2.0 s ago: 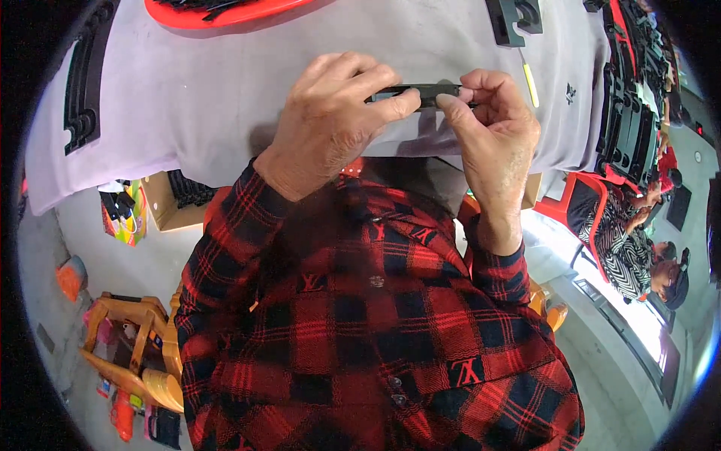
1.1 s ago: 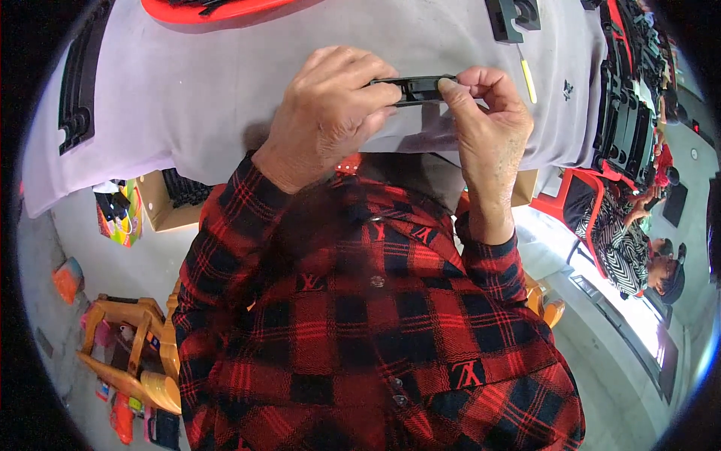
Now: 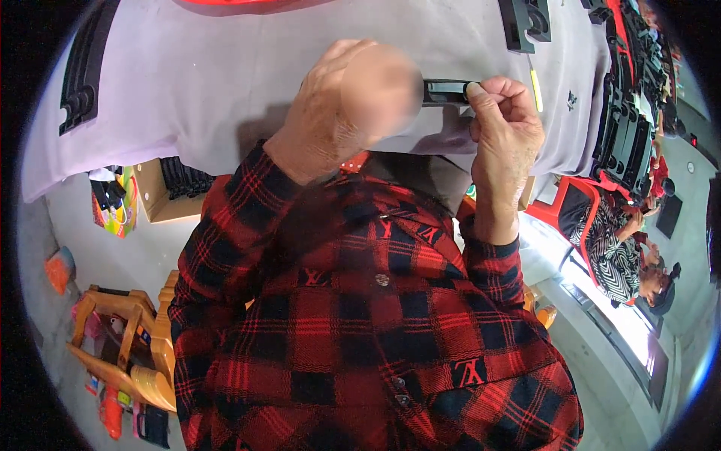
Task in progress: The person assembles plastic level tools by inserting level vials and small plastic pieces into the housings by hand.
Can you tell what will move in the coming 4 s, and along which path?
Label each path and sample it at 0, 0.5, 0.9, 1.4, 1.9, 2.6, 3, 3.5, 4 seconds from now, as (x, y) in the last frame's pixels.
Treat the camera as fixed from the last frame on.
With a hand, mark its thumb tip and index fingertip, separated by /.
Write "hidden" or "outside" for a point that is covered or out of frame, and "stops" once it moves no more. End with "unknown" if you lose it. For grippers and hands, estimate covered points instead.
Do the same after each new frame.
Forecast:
black plastic level housing: (411, 91) (411, 92) (409, 93) (416, 91) (420, 91) (427, 91) (423, 89) stops
left hand: (398, 112)/(402, 98) (401, 113)/(404, 98) (399, 114)/(403, 98) (400, 110)/(424, 95) (398, 111)/(424, 95) (400, 113)/(421, 95) (386, 110)/(415, 92) (390, 116)/(413, 93) (393, 109)/(410, 87)
right hand: (470, 86)/(481, 86) (471, 85)/(480, 86) (468, 85)/(478, 86) (466, 85)/(477, 83) (467, 86)/(474, 82) (444, 118)/(448, 99) (430, 114)/(432, 90) (437, 119)/(429, 95) (432, 123)/(428, 99)

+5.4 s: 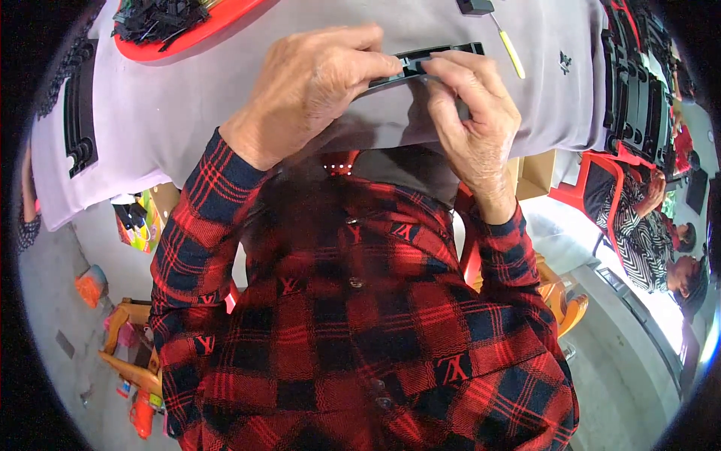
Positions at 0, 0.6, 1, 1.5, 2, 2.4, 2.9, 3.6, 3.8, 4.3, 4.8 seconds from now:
left hand: (362, 76)/(385, 63) (362, 81)/(386, 65) (360, 78)/(388, 67) (367, 79)/(385, 70) (367, 80)/(385, 71) (364, 77)/(387, 70) (370, 76)/(388, 70) (370, 77)/(386, 71) (369, 74)/(387, 66) (388, 84)/(379, 69) (373, 69)/(378, 50)
right hand: (439, 82)/(432, 64) (419, 87)/(413, 65) (444, 63)/(451, 44) (426, 54)/(432, 35) (415, 59)/(417, 39) (411, 61)/(420, 43) (413, 62)/(419, 44) (421, 60)/(425, 42) (423, 58)/(427, 49) (422, 54)/(405, 43) (429, 45)/(424, 30)

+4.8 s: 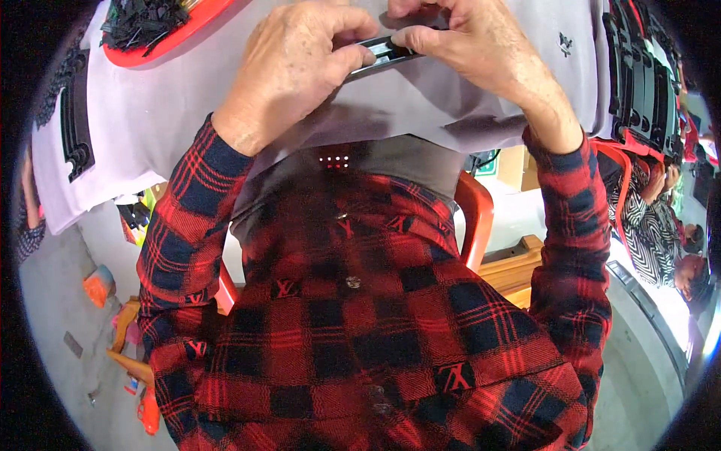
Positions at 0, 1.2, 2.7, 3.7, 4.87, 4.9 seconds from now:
left hand: (358, 56)/(363, 37) (385, 51)/(364, 42) (368, 63)/(372, 43) (344, 69)/(341, 46) (347, 92)/(377, 67) (346, 91)/(377, 67)
right hand: (415, 28)/(409, 13) (406, 50)/(407, 45) (389, 49)/(401, 46) (390, 46)/(393, 39) (398, 51)/(398, 46) (398, 50)/(398, 46)

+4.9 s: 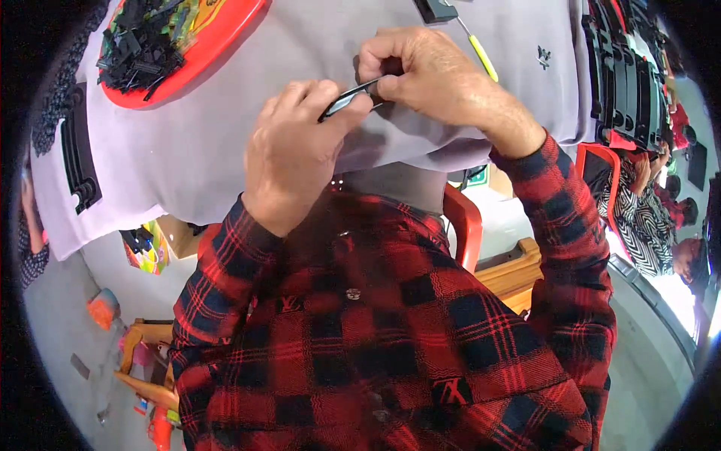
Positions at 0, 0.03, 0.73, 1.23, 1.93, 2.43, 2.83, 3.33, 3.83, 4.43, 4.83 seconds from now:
left hand: (336, 127)/(362, 102) (335, 127)/(362, 102) (337, 123)/(361, 102) (331, 128)/(334, 83) (327, 125)/(318, 97) (333, 129)/(316, 96) (321, 107)/(317, 89) (333, 119)/(324, 93) (330, 127)/(325, 92) (324, 128)/(327, 92) (324, 123)/(326, 92)
right hand: (381, 84)/(380, 79) (381, 83)/(380, 78) (373, 84)/(375, 78) (384, 68)/(372, 67) (376, 104)/(362, 78) (386, 93)/(370, 66) (391, 73)/(380, 58) (370, 128)/(376, 96) (363, 127)/(367, 93) (351, 137)/(343, 128) (355, 137)/(346, 125)

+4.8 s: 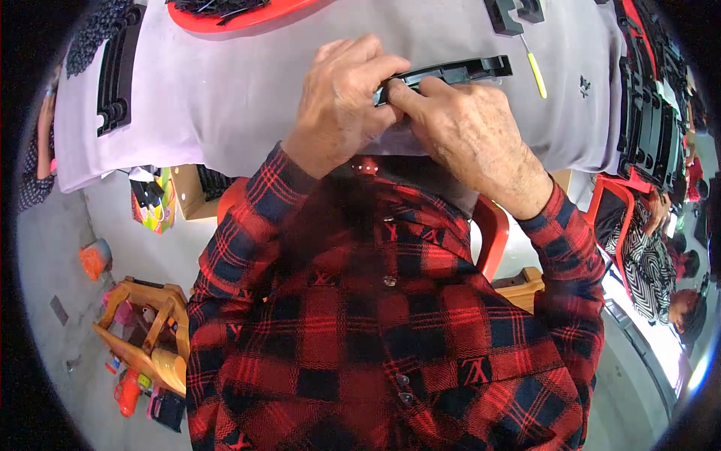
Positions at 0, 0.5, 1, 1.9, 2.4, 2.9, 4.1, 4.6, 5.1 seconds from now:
left hand: (391, 98)/(403, 69) (397, 99)/(405, 70) (402, 105)/(406, 66) (385, 106)/(399, 88) (383, 108)/(400, 90) (386, 113)/(406, 93) (387, 118)/(406, 97) (388, 109)/(397, 90) (395, 107)/(399, 68)
right hand: (420, 117)/(416, 103) (423, 117)/(418, 101) (445, 68)/(433, 47) (419, 75)/(430, 70) (413, 77)/(418, 76) (417, 80)/(426, 81) (418, 81)/(426, 83) (464, 65)/(458, 48) (449, 106)/(451, 78)

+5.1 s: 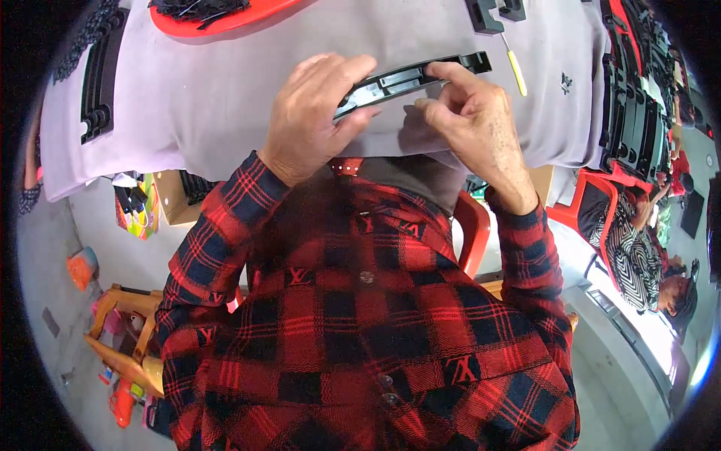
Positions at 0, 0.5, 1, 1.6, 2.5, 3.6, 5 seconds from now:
black plastic level housing: (392, 83) (390, 84) (389, 84) (392, 83) (112, 75) (118, 61) (109, 68)
black plastic level housing: (481, 12) (481, 12) (481, 12) (481, 12) (481, 12) (481, 12) outside
left hand: (371, 108)/(374, 69) (375, 109)/(377, 67) (374, 107)/(380, 64) (374, 100)/(386, 64) (130, 111)/(109, 109) (133, 83)/(110, 85) (278, 75)/(270, 57)
right hand: (425, 105)/(428, 77) (418, 107)/(420, 75) (398, 118)/(383, 97) (392, 118)/(400, 113) (409, 86)/(412, 80) (405, 87)/(407, 83) (468, 22)/(483, 16)

